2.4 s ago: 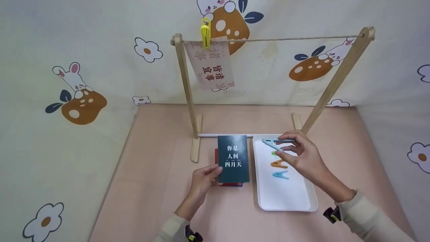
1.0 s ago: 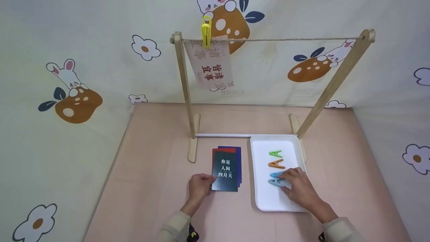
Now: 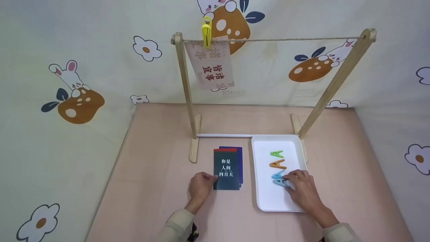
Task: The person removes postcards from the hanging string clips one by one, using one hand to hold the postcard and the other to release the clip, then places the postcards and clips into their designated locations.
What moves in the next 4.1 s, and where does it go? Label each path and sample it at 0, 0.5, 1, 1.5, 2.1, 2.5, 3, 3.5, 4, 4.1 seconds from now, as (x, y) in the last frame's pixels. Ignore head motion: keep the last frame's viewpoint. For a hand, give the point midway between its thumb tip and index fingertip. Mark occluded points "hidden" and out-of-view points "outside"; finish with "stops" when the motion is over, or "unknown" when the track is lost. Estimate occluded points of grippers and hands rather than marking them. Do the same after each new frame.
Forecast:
left hand: (212, 180) (211, 179) (208, 179) (204, 168) (200, 153) (202, 139) (197, 117) (195, 97) (197, 86) (196, 85)
right hand: (282, 186) (281, 187) (278, 189) (270, 187) (264, 167) (256, 150) (243, 117) (223, 71) (212, 31) (209, 27)

